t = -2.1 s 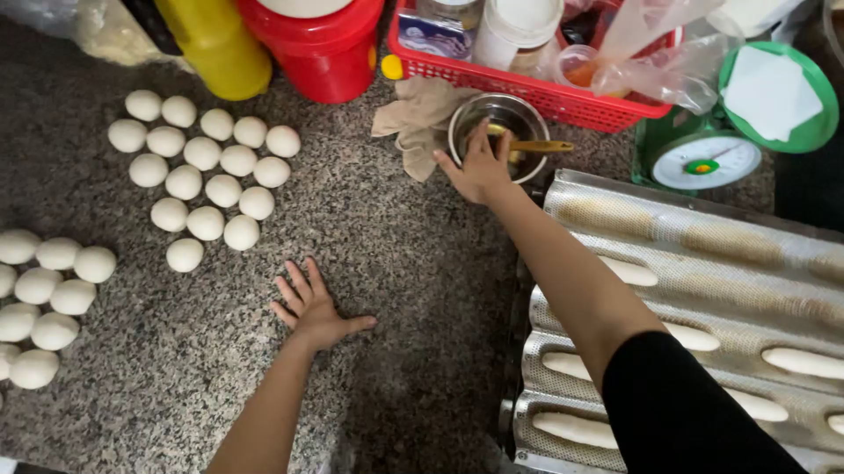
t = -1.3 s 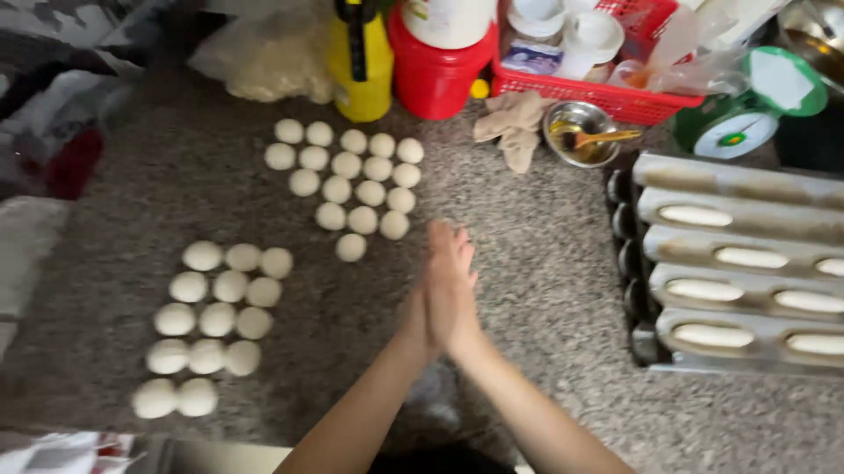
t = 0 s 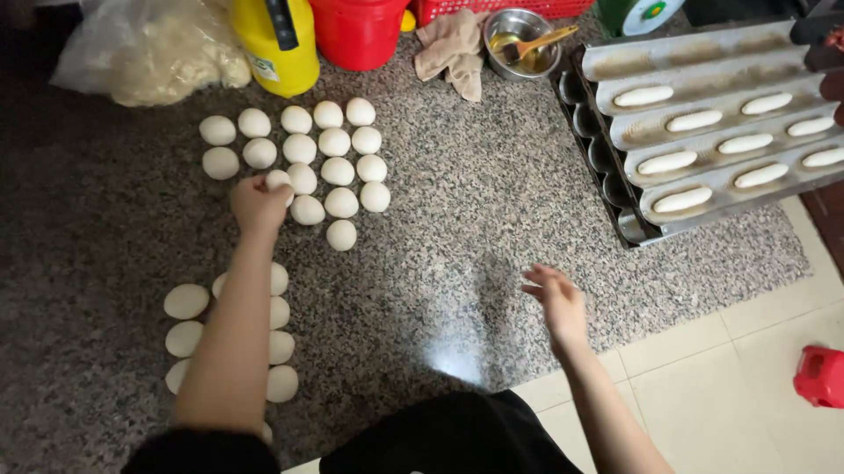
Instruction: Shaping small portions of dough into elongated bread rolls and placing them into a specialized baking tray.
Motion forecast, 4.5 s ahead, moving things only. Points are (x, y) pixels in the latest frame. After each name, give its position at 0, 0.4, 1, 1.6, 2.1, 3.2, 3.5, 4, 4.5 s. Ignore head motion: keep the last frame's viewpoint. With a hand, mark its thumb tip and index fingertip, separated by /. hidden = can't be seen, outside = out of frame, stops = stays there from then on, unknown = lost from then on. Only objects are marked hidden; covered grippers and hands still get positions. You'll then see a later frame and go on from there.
white dough piece: (278, 186) (447, 278) (543, 298) (519, 299) (475, 312) (449, 288) (448, 286) (443, 281) (452, 293)
left hand: (290, 186)/(277, 184) (459, 281)/(447, 259) (543, 298)/(528, 297) (503, 271)/(502, 277) (444, 287)/(470, 296) (427, 272)/(436, 252) (435, 293)/(441, 269) (443, 303)/(441, 276) (442, 304)/(439, 277)
right hand: (548, 272)/(533, 265) (473, 239)/(439, 262) (572, 279)/(546, 294) (556, 254)/(541, 279) (502, 293)/(480, 295) (481, 291)/(467, 270) (464, 305)/(454, 268) (457, 312)/(453, 275) (469, 305)/(456, 279)

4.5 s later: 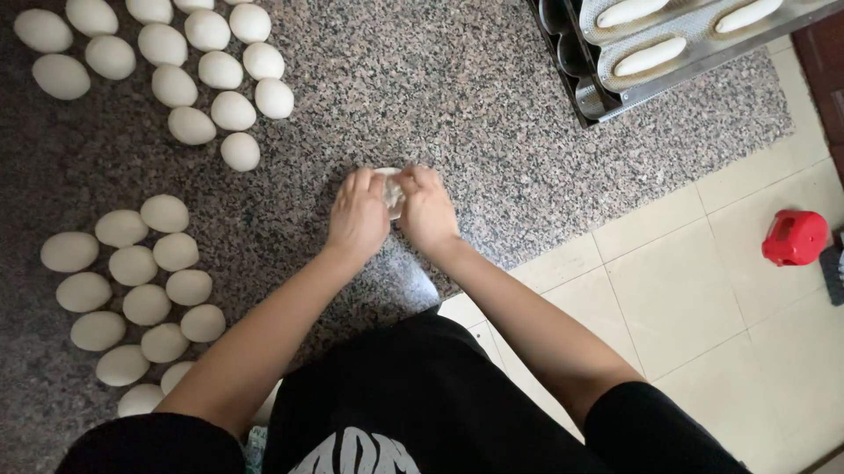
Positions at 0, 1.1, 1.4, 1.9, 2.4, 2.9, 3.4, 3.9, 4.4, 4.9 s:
white dough piece: (390, 192) (385, 184) (382, 181) (380, 196) (382, 195) (384, 200) (387, 207) stops
left hand: (378, 205)/(374, 174) (382, 220)/(386, 189) (380, 211)/(381, 187) (379, 232)/(380, 203) (375, 225)/(377, 189) (381, 236)/(382, 209) (383, 244)/(386, 214) (382, 177)/(374, 155) (405, 212)/(381, 168) (411, 242)/(396, 184)
right hand: (409, 205)/(394, 176) (402, 228)/(398, 192) (402, 217)/(394, 191) (393, 238)/(390, 203) (401, 227)/(391, 191) (398, 240)/(393, 205) (398, 252)/(397, 215) (394, 195)/(390, 172) (391, 224)/(394, 181) (393, 225)/(399, 192)

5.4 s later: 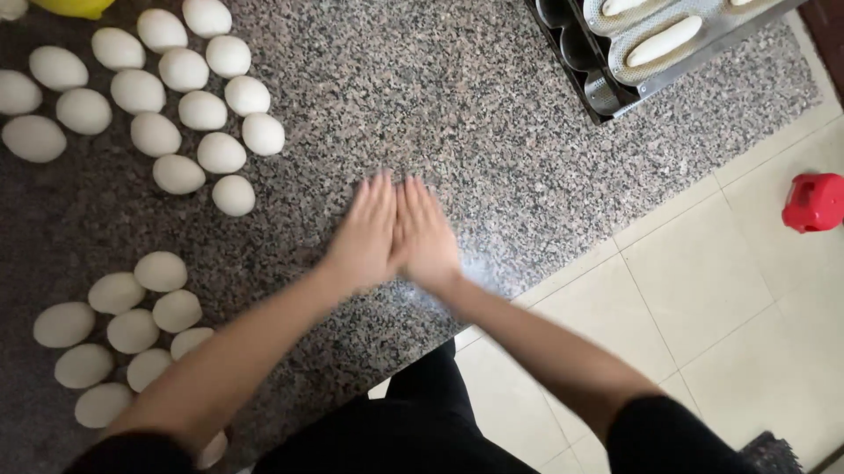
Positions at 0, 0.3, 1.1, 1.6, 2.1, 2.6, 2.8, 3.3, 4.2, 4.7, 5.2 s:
white dough piece: hidden hidden (414, 306) (440, 327) (571, 354) (775, 379) (838, 383) outside (784, 337) (812, 310) outside
left hand: (419, 238)/(396, 184) (422, 246)/(394, 192) (395, 321)/(388, 279) (415, 344)/(424, 313) (518, 320)/(526, 304) (664, 339)/(656, 292) (698, 338)/(686, 289) (730, 322)/(724, 282) (687, 314)/(689, 284) (710, 278)/(701, 256) (819, 255)/(799, 236)
right hand: (396, 232)/(393, 188) (394, 238)/(394, 194) (454, 315)/(477, 269) (462, 317)/(460, 298) (571, 325)/(565, 288) (712, 321)/(717, 304) (772, 318)/(785, 311) (809, 322)/(828, 312) (796, 318)/(798, 319) (798, 285)/(766, 305) (838, 282)/(824, 272)

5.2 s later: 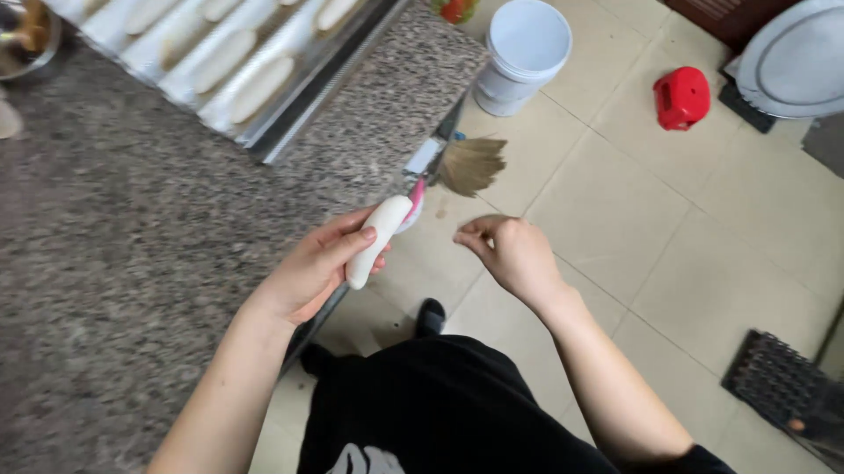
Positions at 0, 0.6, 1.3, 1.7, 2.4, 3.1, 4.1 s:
white dough piece: (377, 240) (441, 185) (340, 55) outside outside outside outside
left hand: (367, 236)/(388, 214) (425, 141)/(449, 160) (337, 77)/(330, 62) outside outside (191, 119)/(178, 111) outside
right hand: (451, 240)/(461, 229) (478, 150)/(453, 140) (368, 56)/(356, 41) outside outside (238, 42)/(228, 43) (8, 463)/(8, 461)

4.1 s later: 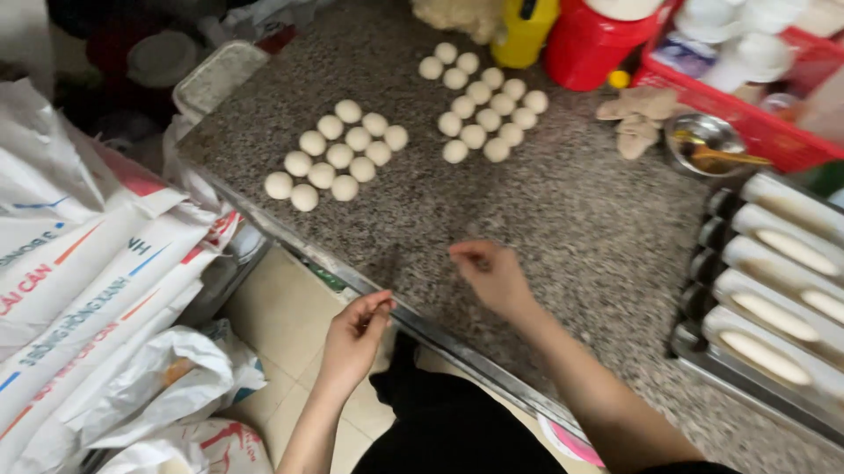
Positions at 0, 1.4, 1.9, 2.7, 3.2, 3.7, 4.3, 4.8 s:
white dough piece: (431, 67) (451, 81) (485, 123) (576, 268) (609, 261) (588, 275) (581, 243) (529, 269)
left hand: (382, 307)/(386, 294) (459, 73)/(444, 77) (479, 117)/(492, 111) (579, 248)/(572, 260) (634, 227)/(635, 236) (592, 200)/(594, 230) (531, 222)/(525, 232) (489, 257)/(492, 254)
right hand: (458, 259)/(453, 254) (545, 198)/(546, 197) (531, 157)/(525, 161) (614, 239)/(582, 255) (656, 266)/(609, 262) (671, 270)/(622, 272) (602, 216)/(598, 212) (481, 309)/(474, 284)

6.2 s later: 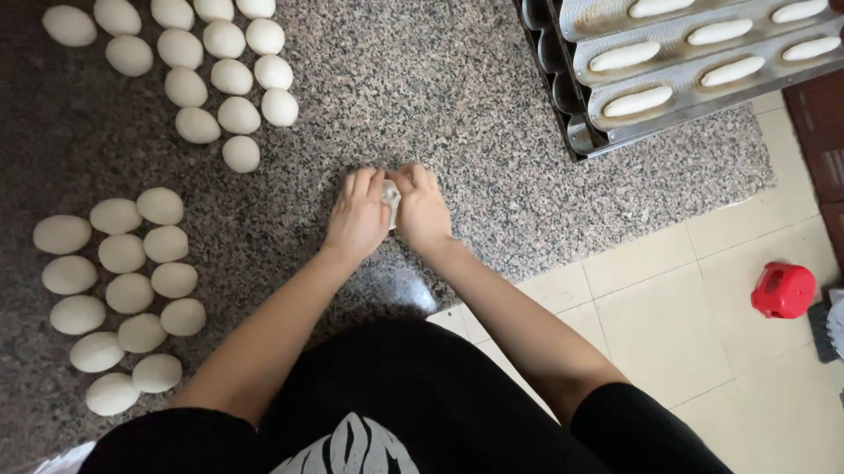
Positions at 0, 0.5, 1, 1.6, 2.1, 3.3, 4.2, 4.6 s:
white dough piece: (389, 200) (382, 187) (384, 202) (383, 204) (385, 207) (388, 224) stops
left hand: (382, 204)/(379, 171) (384, 217)/(380, 192) (386, 239)/(385, 207) (386, 244)/(385, 208) (388, 249)/(382, 208) (388, 266)/(387, 232) (402, 180)/(366, 141) (411, 249)/(386, 197)
right hand: (402, 200)/(390, 174) (398, 226)/(389, 196) (395, 241)/(393, 206) (398, 242)/(395, 207) (397, 248)/(391, 214) (402, 262)/(394, 232) (383, 177)/(391, 139) (386, 257)/(391, 204)

